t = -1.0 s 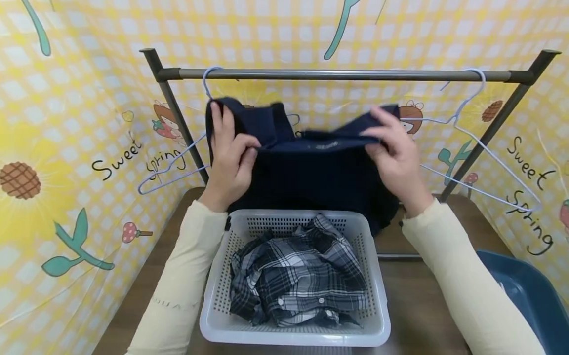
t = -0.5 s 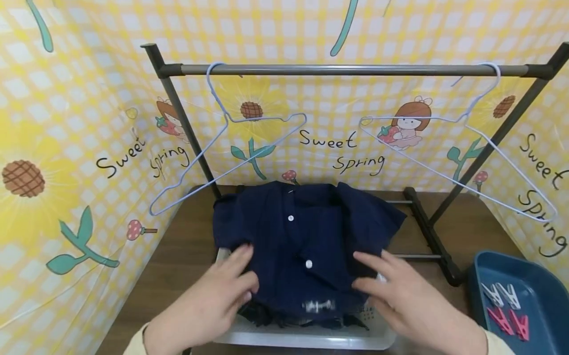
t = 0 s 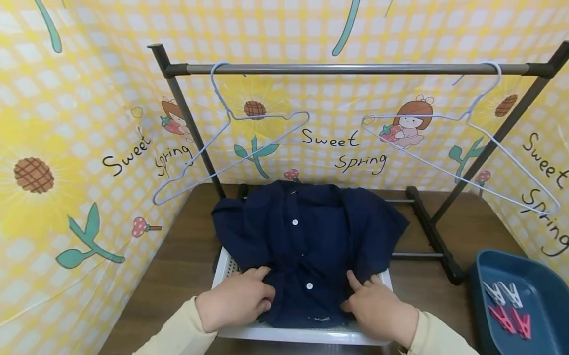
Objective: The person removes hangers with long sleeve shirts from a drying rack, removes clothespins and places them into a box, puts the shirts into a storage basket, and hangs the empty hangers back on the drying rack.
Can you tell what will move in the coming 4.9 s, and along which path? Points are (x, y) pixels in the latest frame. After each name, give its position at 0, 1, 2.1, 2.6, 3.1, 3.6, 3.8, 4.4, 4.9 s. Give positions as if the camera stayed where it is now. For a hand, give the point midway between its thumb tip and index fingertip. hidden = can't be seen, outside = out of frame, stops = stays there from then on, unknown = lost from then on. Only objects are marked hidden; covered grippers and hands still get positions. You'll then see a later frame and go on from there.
navy blue button shirt: (308, 252) (307, 252) (309, 251) (307, 253) (303, 251) (301, 251) stops
left hand: (261, 301) (260, 289) (272, 318) (273, 317) (272, 317) (274, 315) (274, 316) (273, 316) (263, 299)
right hand: (339, 310) (380, 232) (360, 218) unknown

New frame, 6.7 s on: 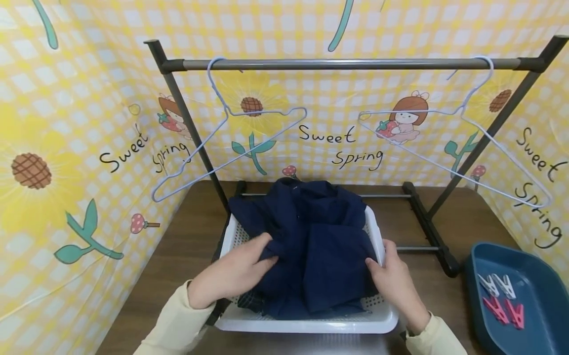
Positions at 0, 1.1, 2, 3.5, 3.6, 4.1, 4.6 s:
left hand: (268, 252) (227, 210) (269, 270) (302, 189) (304, 193) (302, 164) (311, 226)

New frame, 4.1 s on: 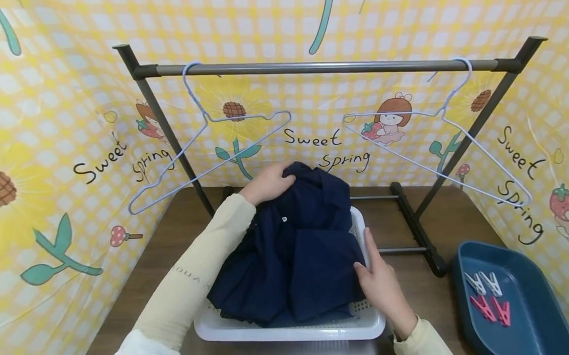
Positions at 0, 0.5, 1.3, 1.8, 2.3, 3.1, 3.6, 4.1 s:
navy blue button shirt: (290, 251) (291, 258) (291, 259) (287, 262) (287, 264) (290, 273) (292, 269) hidden
left hand: (288, 168) (296, 233) (301, 258) (276, 197) (304, 215) (321, 249) (287, 274) unknown

